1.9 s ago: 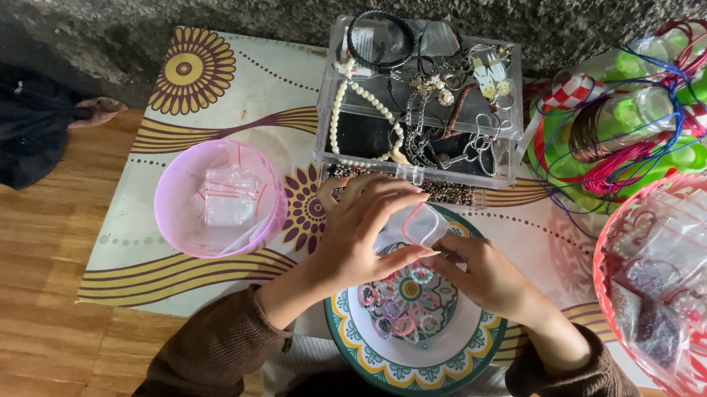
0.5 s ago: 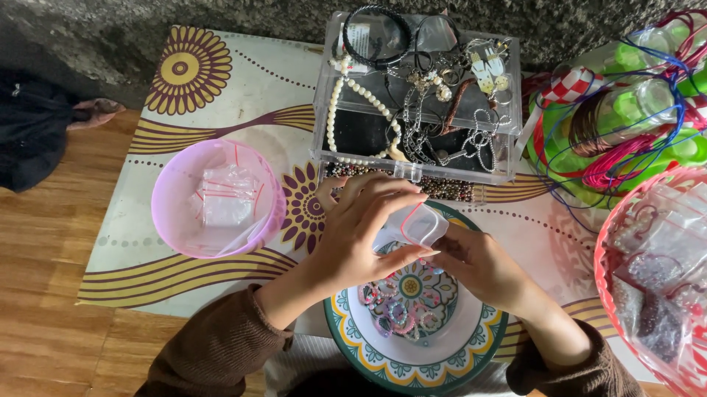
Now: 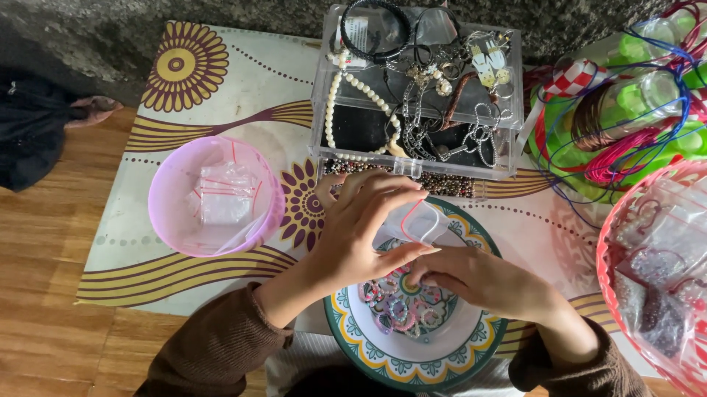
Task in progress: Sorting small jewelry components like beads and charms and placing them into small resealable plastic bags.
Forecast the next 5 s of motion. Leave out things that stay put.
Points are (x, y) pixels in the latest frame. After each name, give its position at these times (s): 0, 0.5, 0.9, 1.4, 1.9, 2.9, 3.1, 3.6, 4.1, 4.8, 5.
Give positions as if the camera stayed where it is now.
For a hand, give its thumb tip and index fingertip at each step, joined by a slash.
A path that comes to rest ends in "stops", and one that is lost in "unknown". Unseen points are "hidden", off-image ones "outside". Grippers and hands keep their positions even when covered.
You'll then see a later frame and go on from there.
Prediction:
small clear zip bag with red seal: (413, 224) (411, 223) (412, 225) (416, 226) (420, 231) (424, 236) (422, 240) (430, 256) (407, 228) (417, 203) (420, 202)
blue beaded ring: hidden (432, 288) (440, 263) (454, 242) (461, 232) (459, 245) hidden hidden hidden hidden hidden
left hand: (434, 242)/(422, 193) (431, 240)/(420, 192) (431, 244)/(421, 194) (433, 247)/(421, 196) (433, 247)/(422, 198) (438, 255)/(431, 205) (439, 256)/(432, 207) (446, 280)/(444, 227) (404, 234)/(427, 198) (422, 239)/(424, 230) (422, 237)/(424, 220)
right hand: (431, 284)/(413, 282) (439, 296)/(422, 286) (452, 262)/(440, 257) (465, 238)/(457, 229) (473, 235)/(474, 223) (466, 252)/(463, 245) (467, 249)/(469, 244) (451, 253)/(457, 246) (465, 238)/(466, 212) (425, 256)/(432, 248) (430, 247)/(434, 236)

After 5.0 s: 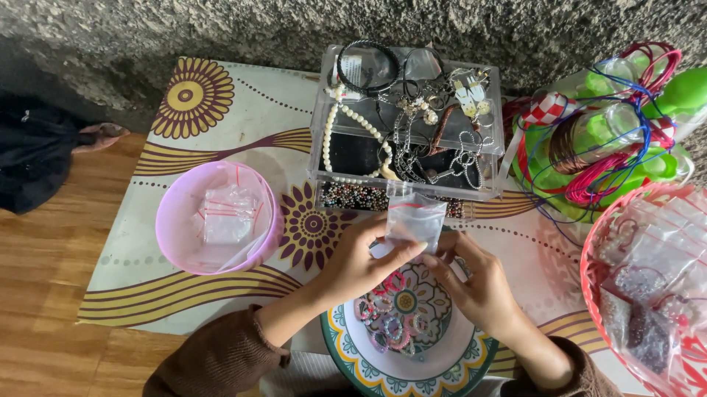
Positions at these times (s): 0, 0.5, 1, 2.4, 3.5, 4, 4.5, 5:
small clear zip bag with red seal: (415, 221) (417, 219) (426, 237) (432, 255) (560, 299) outside hidden hidden
left hand: (418, 253)/(419, 237) (420, 252)/(423, 226) (423, 258)/(425, 230) (429, 261)/(420, 256) (568, 300)/(564, 298) outside outside (410, 276)/(413, 254)
right hand: (426, 264)/(429, 253) (431, 264)/(429, 249) (434, 261)/(433, 248) (435, 267)/(442, 257) (567, 295)/(577, 292) outside outside (436, 300)/(422, 278)

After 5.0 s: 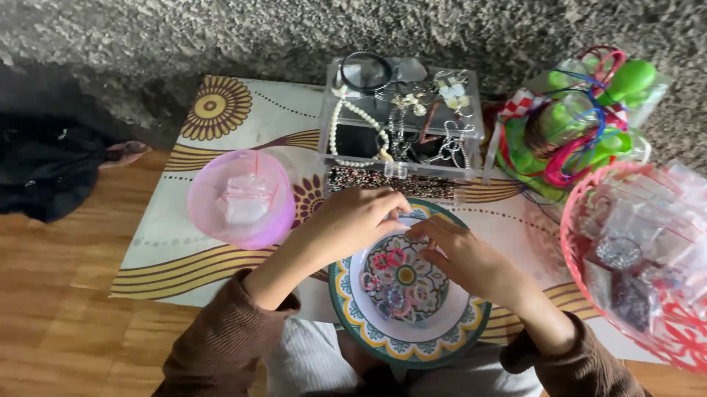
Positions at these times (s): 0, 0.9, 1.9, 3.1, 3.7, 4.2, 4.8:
red beaded ring: (395, 257) (393, 232) hidden (390, 211) stops
red and pink beaded ring: (380, 261) hidden (355, 263) (389, 224) (389, 230) (389, 230) hidden
left hand: (401, 226)/(404, 210) (364, 244)/(369, 244) (350, 221)/(366, 207) (378, 228)/(381, 218) (371, 230)/(377, 225) (380, 226)/(376, 215) (385, 233)/(392, 180)
right hand: (425, 255)/(412, 236) (402, 233)/(403, 235) (365, 260)/(365, 253) (402, 230)/(400, 215) (415, 235)/(405, 230) (407, 247)/(396, 233) (382, 272)/(383, 261)

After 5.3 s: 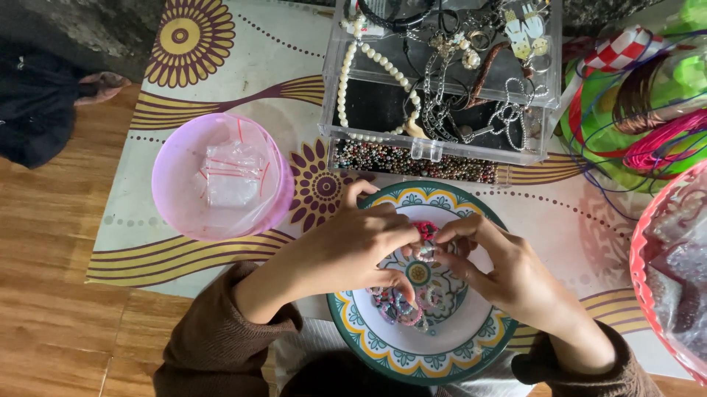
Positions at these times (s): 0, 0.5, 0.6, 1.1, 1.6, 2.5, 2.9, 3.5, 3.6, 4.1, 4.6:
pale green beaded ring: (426, 253) (435, 254) (438, 263) (411, 215) (422, 211) (445, 242) (446, 231) (438, 243) (435, 248) (433, 245) (431, 242)
left hand: (402, 289)/(416, 245) (432, 258)/(426, 245) (434, 274)/(429, 261) (418, 225)/(404, 224) (415, 220)/(429, 216) (443, 260)/(441, 243) (440, 241)/(442, 233) (426, 251)/(433, 245) (423, 257)/(426, 251) (395, 302)/(389, 287) (422, 248)/(419, 242)
right hand: (442, 264)/(443, 239) (450, 270)/(456, 250) (453, 274)/(458, 256) (436, 256)/(439, 236) (415, 296)/(384, 278) (457, 248)/(459, 241) (454, 240)/(458, 226) (438, 251)/(446, 237) (442, 253)/(444, 244) (426, 308)/(428, 304) (436, 308)/(434, 304)

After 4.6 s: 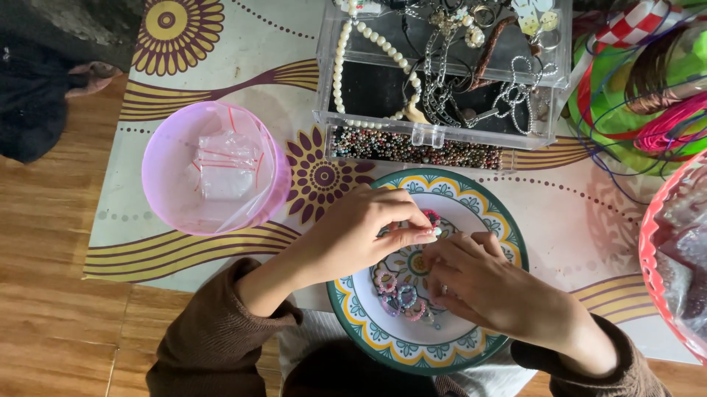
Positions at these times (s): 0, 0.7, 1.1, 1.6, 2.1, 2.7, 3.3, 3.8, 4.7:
pink beaded ring: hidden (433, 265) (447, 231) (433, 225) (420, 233) hidden hidden hidden hidden
left hand: (427, 238)/(424, 232) (417, 222)/(434, 209) (436, 238)/(444, 229) (429, 239)/(431, 225) (383, 212)/(393, 203) (361, 235)/(377, 222) (397, 277)/(407, 267) (393, 281)/(408, 264) (381, 211)/(380, 205)
right hand: (440, 298)/(439, 294) (434, 264)/(441, 256) (458, 234)/(467, 225) (438, 237)/(453, 199) (427, 230)/(420, 220) (387, 237)/(395, 229) (450, 260)/(446, 236) (445, 277)/(447, 270) (405, 241)/(420, 236)

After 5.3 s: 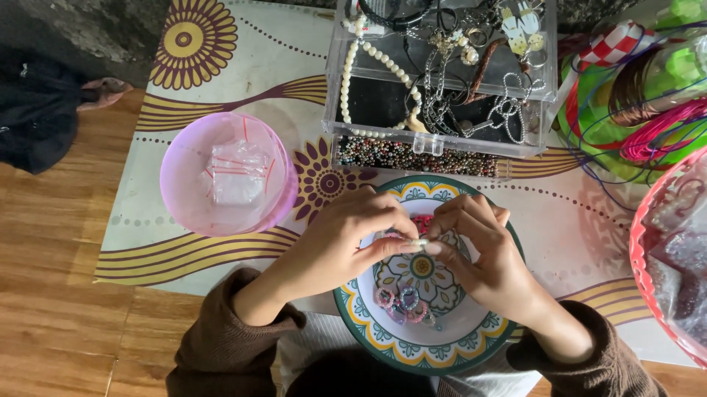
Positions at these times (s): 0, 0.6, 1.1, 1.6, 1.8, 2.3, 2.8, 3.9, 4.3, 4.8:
white beaded ring: (418, 244) (416, 273) (411, 270) (412, 260) (409, 238) (417, 244) (424, 244) hidden hidden hidden
cream beaded ring: hidden hidden hidden (420, 295) (422, 274) (423, 247) (430, 243) hidden hidden hidden
left hand: (410, 248)/(406, 239) (410, 290)/(403, 277) (412, 273)/(402, 267) (412, 260)/(401, 257) (405, 247)/(397, 241) (419, 266)/(413, 245) (415, 255)/(413, 243) (411, 255)/(408, 243) (384, 259)/(398, 244) (385, 255)/(396, 242)
right hand: (423, 251)/(430, 242) (438, 312)/(437, 314) (428, 329)/(424, 328) (431, 296)/(420, 289) (440, 275)/(428, 267) (431, 246)/(425, 233) (436, 244)/(430, 234) (416, 274)/(421, 262) (409, 294)/(404, 273) (426, 307)/(426, 301)

